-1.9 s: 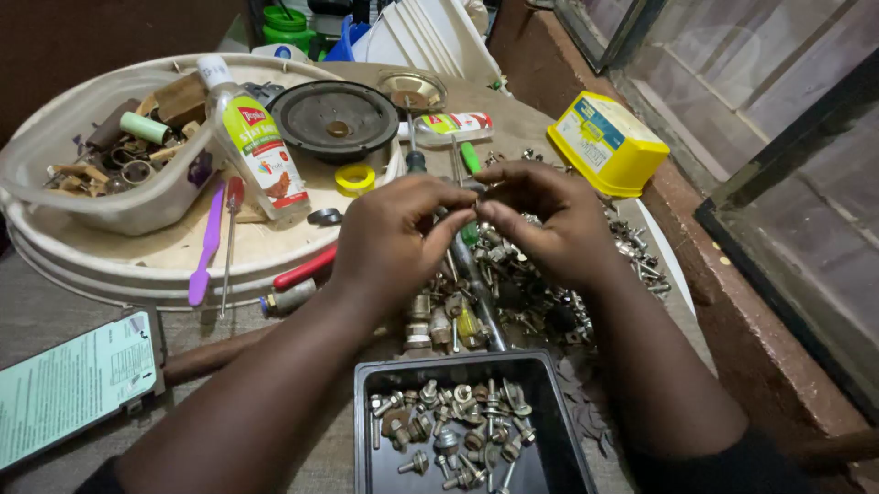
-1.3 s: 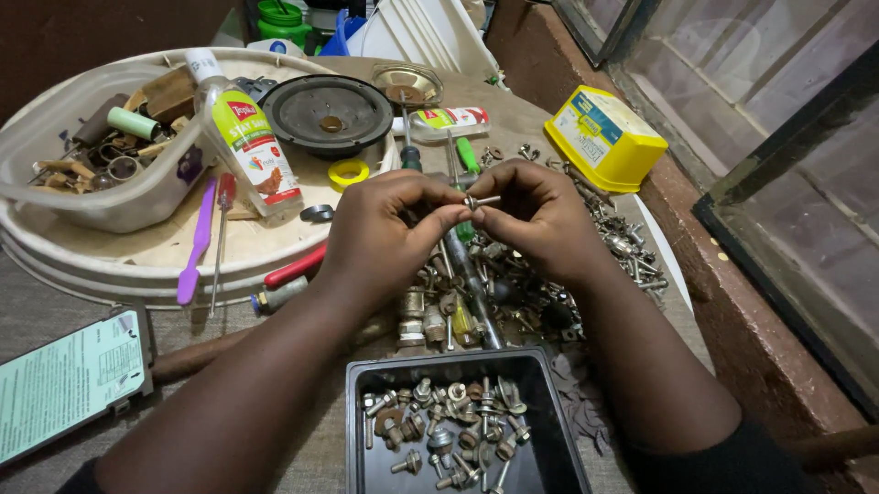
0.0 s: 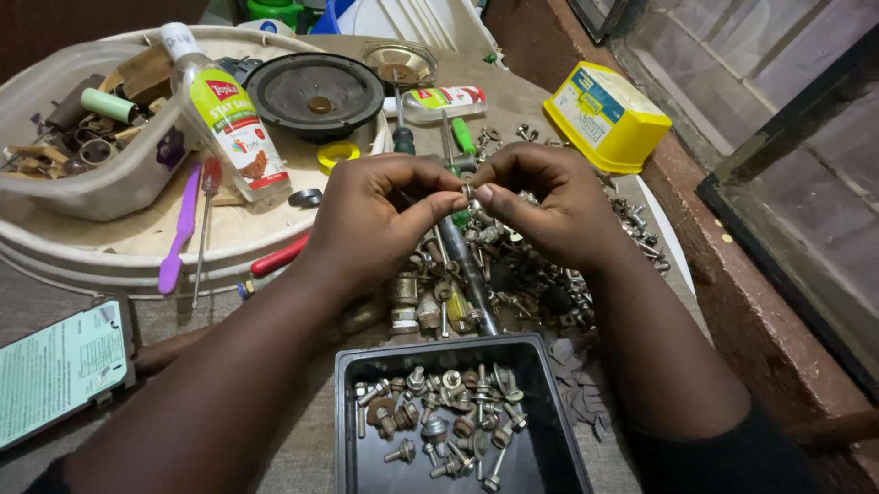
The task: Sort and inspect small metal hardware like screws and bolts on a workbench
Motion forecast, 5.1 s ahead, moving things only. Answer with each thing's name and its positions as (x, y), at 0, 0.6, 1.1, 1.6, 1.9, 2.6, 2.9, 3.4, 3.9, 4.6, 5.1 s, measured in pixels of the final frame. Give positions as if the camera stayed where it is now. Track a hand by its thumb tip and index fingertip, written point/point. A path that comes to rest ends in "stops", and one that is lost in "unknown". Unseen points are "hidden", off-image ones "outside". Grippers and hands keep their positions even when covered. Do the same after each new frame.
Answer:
silver bolt with washer: (468, 192) (472, 205) outside outside hidden hidden hidden hidden hidden hidden hidden
left hand: (460, 195)/(464, 184) (465, 204)/(469, 192) (447, 180)/(472, 236) (473, 256)/(466, 251) stops
right hand: (478, 191)/(474, 187) (481, 199)/(474, 215) (490, 289)/(496, 291) (550, 146)/(549, 142) (576, 152)/(576, 133) (543, 202)/(533, 153) (548, 193)/(532, 137) (536, 174)/(525, 149) (537, 189)/(538, 187) (542, 199)/(508, 169) (539, 179)/(543, 170)

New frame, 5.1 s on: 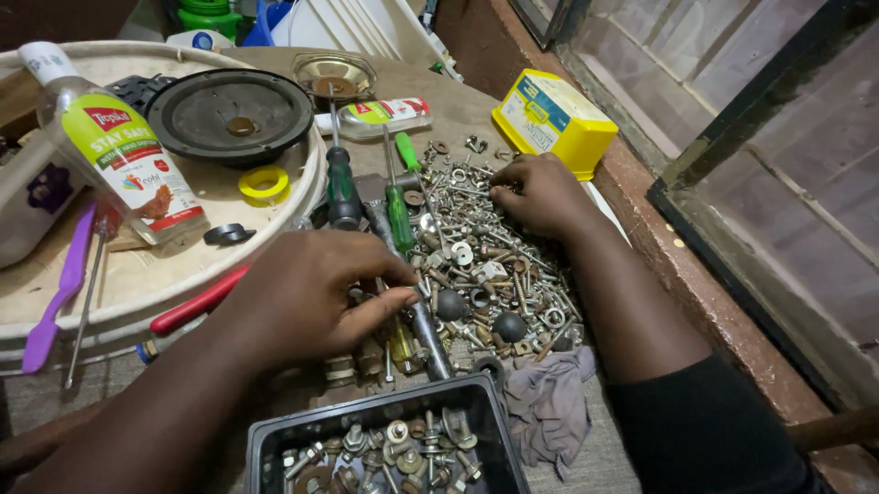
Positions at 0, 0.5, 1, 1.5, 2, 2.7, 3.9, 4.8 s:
small tarnished bolt: hidden hidden hidden hidden (417, 183) (389, 209) (389, 210) (395, 216)
left hand: (412, 297)/(412, 289) (413, 297)/(416, 288) (414, 298)/(418, 289) (413, 296)/(416, 287) (408, 235)/(401, 172) (376, 216)/(391, 198) (380, 215)/(392, 200) (385, 218)/(396, 203)
right hand: (490, 193)/(495, 183) (533, 182)/(506, 166) (506, 199)/(473, 154) (500, 190)/(478, 161) (433, 196)/(429, 147) (410, 206)/(387, 210) (400, 218)/(396, 203) (418, 207)/(400, 234)

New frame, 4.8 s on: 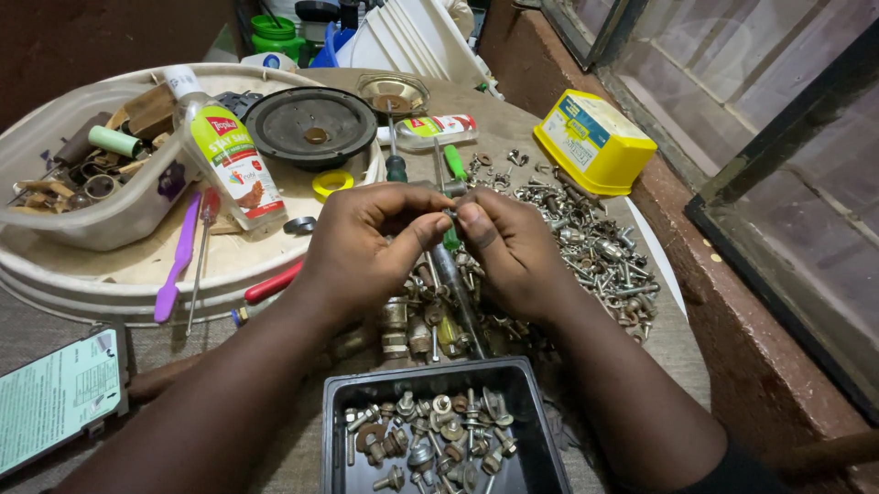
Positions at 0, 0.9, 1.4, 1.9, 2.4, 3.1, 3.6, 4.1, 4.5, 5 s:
small tarnished bolt: (450, 213) (449, 206) (448, 211) (451, 213) (444, 210) (451, 232) (446, 220) (444, 214) (441, 210) (443, 220)
left hand: (443, 214)/(453, 201) (438, 210)/(443, 200) (447, 211)/(452, 202) (440, 214)/(446, 207) (430, 208)/(440, 211) (440, 234)/(442, 221) (447, 225)/(436, 242) (433, 199)/(431, 233) (427, 193)/(436, 226) (429, 204)/(426, 243)
right hand: (471, 206)/(453, 230) (460, 208)/(449, 196) (476, 206)/(448, 220) (474, 196)/(453, 235) (446, 228)/(452, 199) (468, 214)/(456, 254) (461, 219)/(449, 243) (450, 219)/(440, 210) (477, 205)/(453, 205) (452, 216)/(445, 243)

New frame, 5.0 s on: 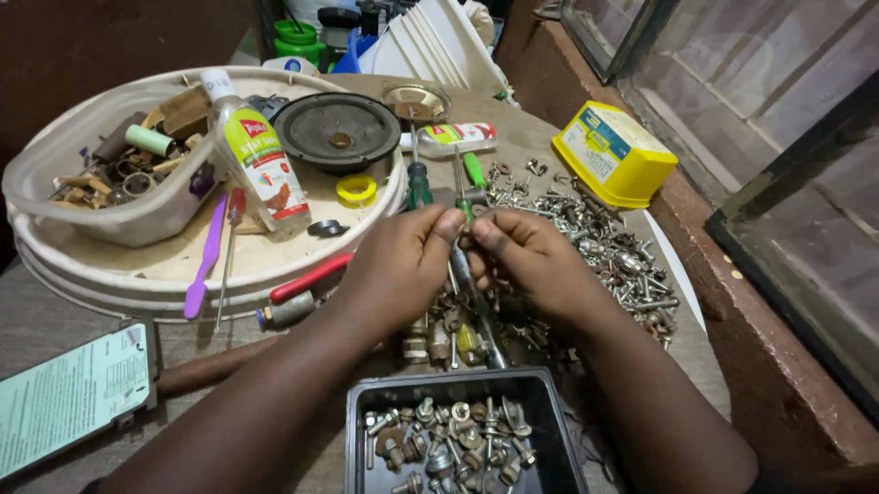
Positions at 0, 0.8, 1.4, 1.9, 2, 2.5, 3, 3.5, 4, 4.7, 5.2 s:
small tarnished bolt: (467, 228) (465, 226) (464, 225) (471, 228) (472, 231) (464, 235) (473, 225) (488, 218) (478, 229) (475, 219) (472, 221)
left hand: (455, 211)/(449, 249) (453, 205)/(457, 244) (449, 206)/(453, 245) (462, 205)/(455, 254) (466, 205)/(456, 252) (449, 212)/(453, 264) (464, 238)/(481, 200) (480, 227)/(490, 204) (468, 239)/(469, 220) (474, 220)/(458, 248) (456, 211)/(458, 253)
right hand: (475, 224)/(467, 251) (463, 230)/(467, 228) (468, 230)/(471, 213) (478, 230)/(468, 225) (481, 230)/(466, 232) (464, 249)/(475, 198) (469, 238)/(473, 213) (504, 214)/(458, 216) (489, 217)/(476, 259) (483, 215)/(471, 237) (486, 233)/(479, 217)

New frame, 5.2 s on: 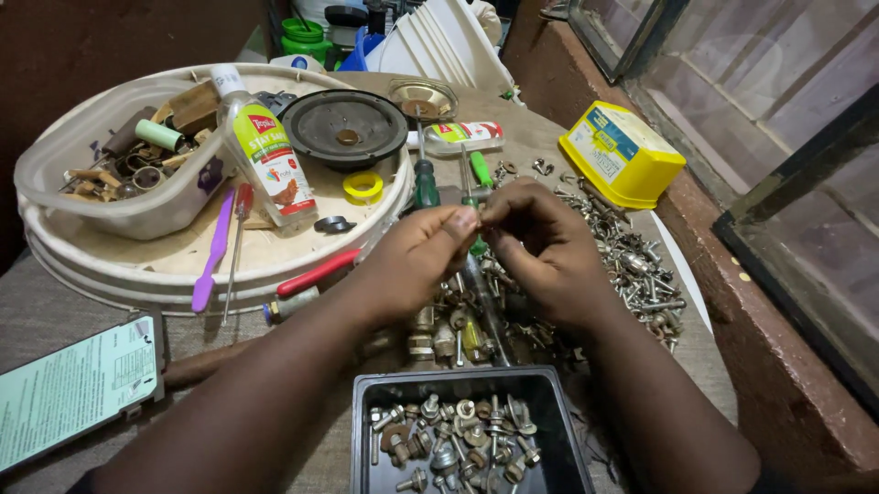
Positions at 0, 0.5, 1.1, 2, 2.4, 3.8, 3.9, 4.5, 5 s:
small metal nut: hidden hidden hidden hidden hidden hidden hidden (469, 293) (498, 230)
left hand: (464, 209)/(466, 251) (466, 206)/(459, 252) (468, 197)/(469, 245) (473, 258)/(478, 243) (456, 237)/(470, 232) (450, 224)/(455, 212) (448, 227)/(455, 214) (447, 232)/(456, 218) (464, 246)/(474, 224)
right hand: (494, 231)/(487, 215) (489, 239)/(489, 201) (496, 213)/(477, 217) (565, 208)/(559, 195) (534, 239)/(532, 224) (493, 303)/(467, 291) (483, 302)/(459, 287) (482, 300)/(469, 281) (502, 240)/(501, 211)

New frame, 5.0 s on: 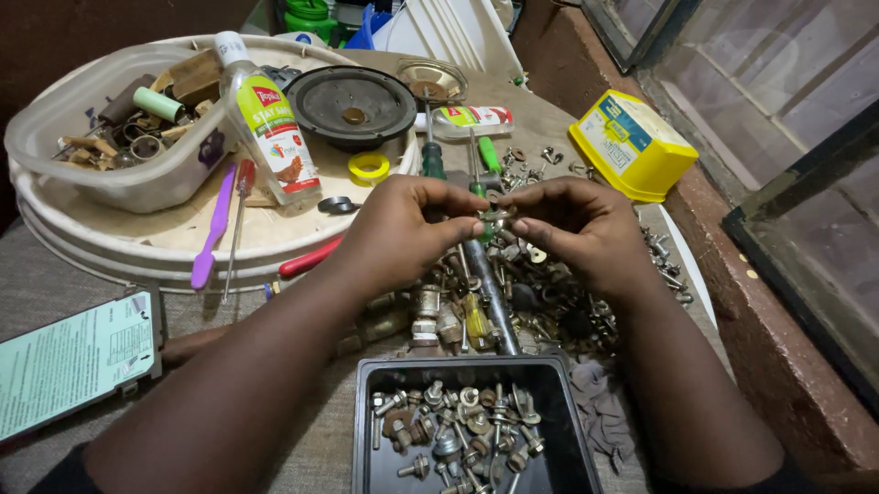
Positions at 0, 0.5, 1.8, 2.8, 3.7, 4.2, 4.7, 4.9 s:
small tarnished bolt: (492, 215) (494, 214) (505, 201) (509, 206) (487, 213) (487, 217) stops
small metal nut: (508, 215) (502, 219) (525, 202) (527, 207) hidden hidden hidden hidden
left hand: (473, 231)/(484, 209) (487, 219)/(491, 204) (488, 203)/(499, 177) (496, 210)/(504, 196) (477, 223)/(482, 215) (480, 225)/(471, 234) (479, 232)/(473, 229) (476, 228)/(466, 227)
right hand: (512, 226)/(512, 196) (510, 228)/(512, 201) (526, 208)/(530, 194) (541, 193)/(531, 236) (491, 221)/(484, 202) (487, 222)/(488, 214) (503, 211)/(501, 210) (495, 226)/(490, 204)

